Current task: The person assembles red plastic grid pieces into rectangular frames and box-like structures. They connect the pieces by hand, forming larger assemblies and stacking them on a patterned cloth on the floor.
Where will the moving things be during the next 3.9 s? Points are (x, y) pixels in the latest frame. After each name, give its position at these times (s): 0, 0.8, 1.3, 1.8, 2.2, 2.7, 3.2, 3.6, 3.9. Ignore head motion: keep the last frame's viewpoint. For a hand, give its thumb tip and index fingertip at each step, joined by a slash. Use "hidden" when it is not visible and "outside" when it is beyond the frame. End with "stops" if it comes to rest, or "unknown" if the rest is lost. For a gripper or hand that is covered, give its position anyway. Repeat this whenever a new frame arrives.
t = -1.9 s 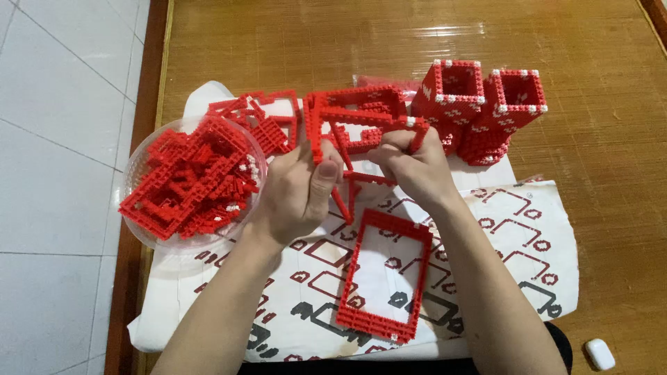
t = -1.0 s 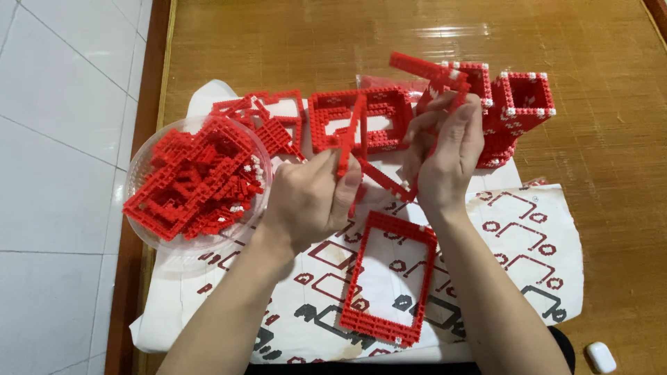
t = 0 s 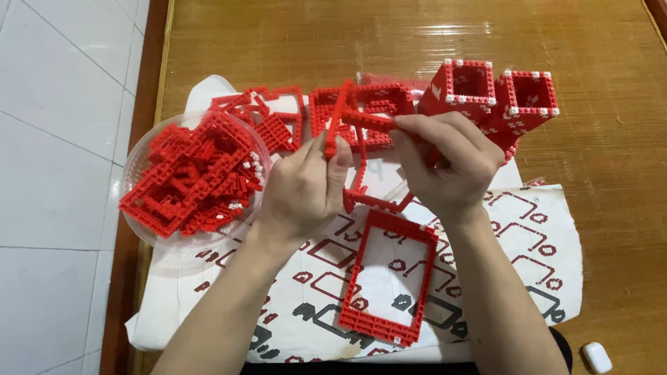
red rectangular brick frame with a white stud: (391, 161) (391, 149) (394, 150) (383, 146) (386, 148) (373, 153) (386, 151) (417, 157) (442, 147)
thin open red brick frame: (346, 144) (353, 138) (358, 139) (337, 129) (316, 123) (326, 137) (355, 148) (357, 156) (345, 152)
left hand: (339, 152)/(340, 170) (353, 166)/(354, 160) (366, 166)/(350, 150) (337, 158)/(330, 148) (307, 140)/(303, 140) (322, 163)/(325, 162) (338, 169)/(343, 157) (323, 160)/(329, 156) (306, 147)/(308, 143)
right hand: (390, 120)/(395, 118) (378, 148)/(445, 72) (410, 127)/(407, 107) (396, 152)/(397, 108) (403, 171)/(377, 141) (394, 180)/(379, 176) (435, 146)/(393, 116) (462, 135)/(415, 127) (539, 110)/(477, 109)

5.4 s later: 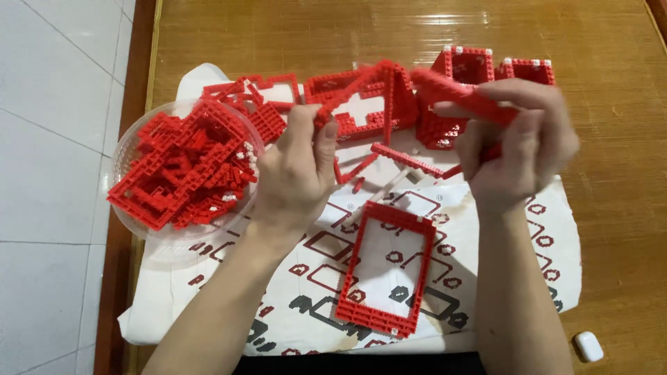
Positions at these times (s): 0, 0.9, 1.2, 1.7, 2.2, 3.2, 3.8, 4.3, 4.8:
red rectangular brick frame with a white stud: (443, 130) (405, 124) (401, 121) (392, 124) (397, 100) (410, 117) (401, 130) (379, 128) (334, 131)
thin open red brick frame: (354, 125) (364, 130) (357, 125) (371, 109) (362, 92) (380, 111) (376, 116) (363, 112) (370, 97)
left hand: (332, 129)/(326, 128) (356, 143)/(352, 130) (353, 144)/(342, 129) (362, 182)/(363, 157) (357, 167)/(349, 140) (347, 177)/(362, 114) (354, 158)/(351, 146) (360, 154)/(349, 136) (332, 134)/(351, 114)
right hand: (530, 110)/(485, 97) (446, 101)/(438, 83) (409, 183)/(415, 147) (399, 171)/(400, 152) (385, 176)/(375, 143) (429, 96)/(426, 61) (419, 104)/(419, 88) (436, 122)/(404, 88) (468, 103)/(452, 48)

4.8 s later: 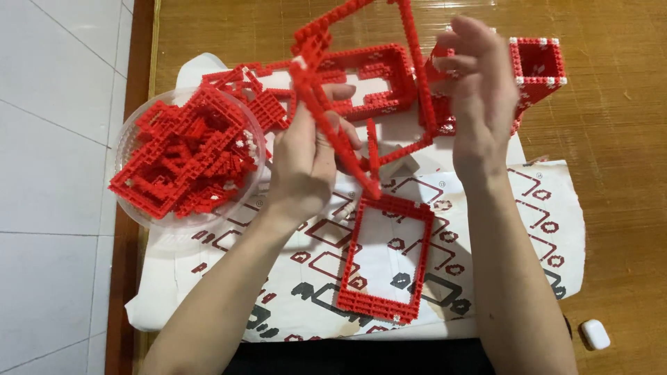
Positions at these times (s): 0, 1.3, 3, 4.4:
red rectangular brick frame with a white stud: (333, 115) (430, 167) (530, 116) (521, 58)
thin open red brick frame: (370, 78) (384, 180) (337, 202) (342, 219)
left hand: (331, 118)/(351, 97) (359, 157)/(383, 131) (301, 274)/(290, 264) (312, 320)/(314, 288)
right hand: (469, 78)/(454, 24) (396, 164)/(390, 159) (497, 82)/(513, 79) (530, 97)/(548, 15)

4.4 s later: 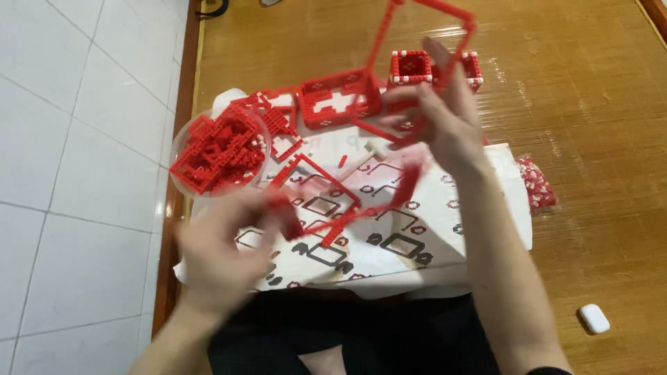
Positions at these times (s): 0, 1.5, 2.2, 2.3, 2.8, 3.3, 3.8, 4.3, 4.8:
red rectangular brick frame with a white stud: (412, 68) (350, 85) (326, 105) (320, 105) (333, 105) (352, 121) (361, 125) (370, 123) (350, 112)
red rectangular brick frame with wide ends: (346, 200) (355, 86) (324, 107) (317, 108) (330, 109) (350, 128) (360, 131) (373, 129) (354, 117)
left hand: (281, 209)/(283, 193) (297, 102)/(299, 89) (283, 106)/(277, 92) (275, 103)/(268, 90) (289, 100)/(292, 93) (301, 107)/(311, 103) (320, 113)/(318, 110) (336, 126)/(311, 87) (317, 118)/(293, 88)
right hand: (418, 89)/(425, 42) (360, 114)/(368, 77) (380, 103)/(383, 83) (367, 112)/(373, 85) (386, 96)/(382, 89) (425, 105)/(360, 71) (440, 113)/(354, 78) (442, 113)/(361, 76) (407, 106)/(369, 89)

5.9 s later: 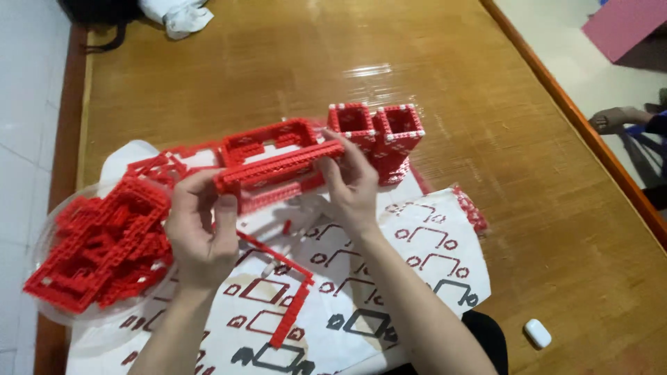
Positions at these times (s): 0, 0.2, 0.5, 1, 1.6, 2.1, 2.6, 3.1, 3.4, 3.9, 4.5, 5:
red rectangular brick frame with a white stud: (279, 179) (280, 195) (258, 195) (295, 133) (263, 189) (252, 194) (272, 193) (269, 199) (274, 195) (283, 189) (289, 187) (271, 191)
red rectangular brick frame with wide ends: (277, 175) (278, 192) (255, 192) (140, 160) (265, 176) (248, 188) (271, 187) (269, 193) (273, 192) (282, 187) (288, 183) (271, 184)
left hand: (232, 196)/(222, 175) (250, 212)/(249, 180) (192, 195)/(205, 172) (48, 228)/(61, 195) (161, 177)/(191, 159) (174, 175)/(175, 147) (192, 182)/(224, 188) (191, 189)/(230, 198) (186, 182)/(230, 188) (198, 190)/(231, 195) (201, 188)/(239, 177) (189, 194)/(206, 156)
right hand: (321, 159)/(325, 134) (316, 158)/(316, 134) (297, 174)/(298, 143) (340, 150)/(344, 138) (335, 153)/(318, 135) (316, 168)/(301, 143) (332, 170)/(313, 164) (336, 168)/(307, 170) (350, 159)/(313, 174) (355, 147)/(321, 163) (364, 152)/(329, 165) (354, 163)/(312, 166)

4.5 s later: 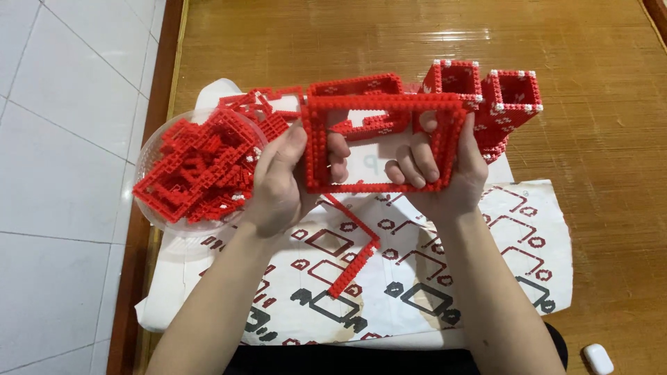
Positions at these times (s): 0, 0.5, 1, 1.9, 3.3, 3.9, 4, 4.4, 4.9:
red rectangular brick frame with a white stud: (382, 145) (365, 146) (373, 146) (402, 147) (374, 165) (373, 144) (373, 143) (346, 126) (373, 137)
red rectangular brick frame with wide ends: (382, 141) (367, 138) (373, 141) (402, 141) (374, 160) (375, 141) (375, 140) (347, 122) (371, 129)
left hand: (299, 129)/(334, 125) (290, 132)/(309, 96) (296, 133)/(317, 107) (319, 151)/(337, 129) (346, 159)/(342, 144) (321, 126)/(329, 122) (324, 126)/(330, 121) (310, 129)/(308, 116) (340, 152)/(331, 132)
right hand: (473, 121)/(430, 129) (463, 131)/(409, 128) (462, 129)/(409, 145) (490, 157)/(466, 134) (423, 171)/(421, 136) (393, 182)/(390, 164) (396, 179)/(393, 163) (379, 152)/(384, 113) (397, 131)/(399, 117)

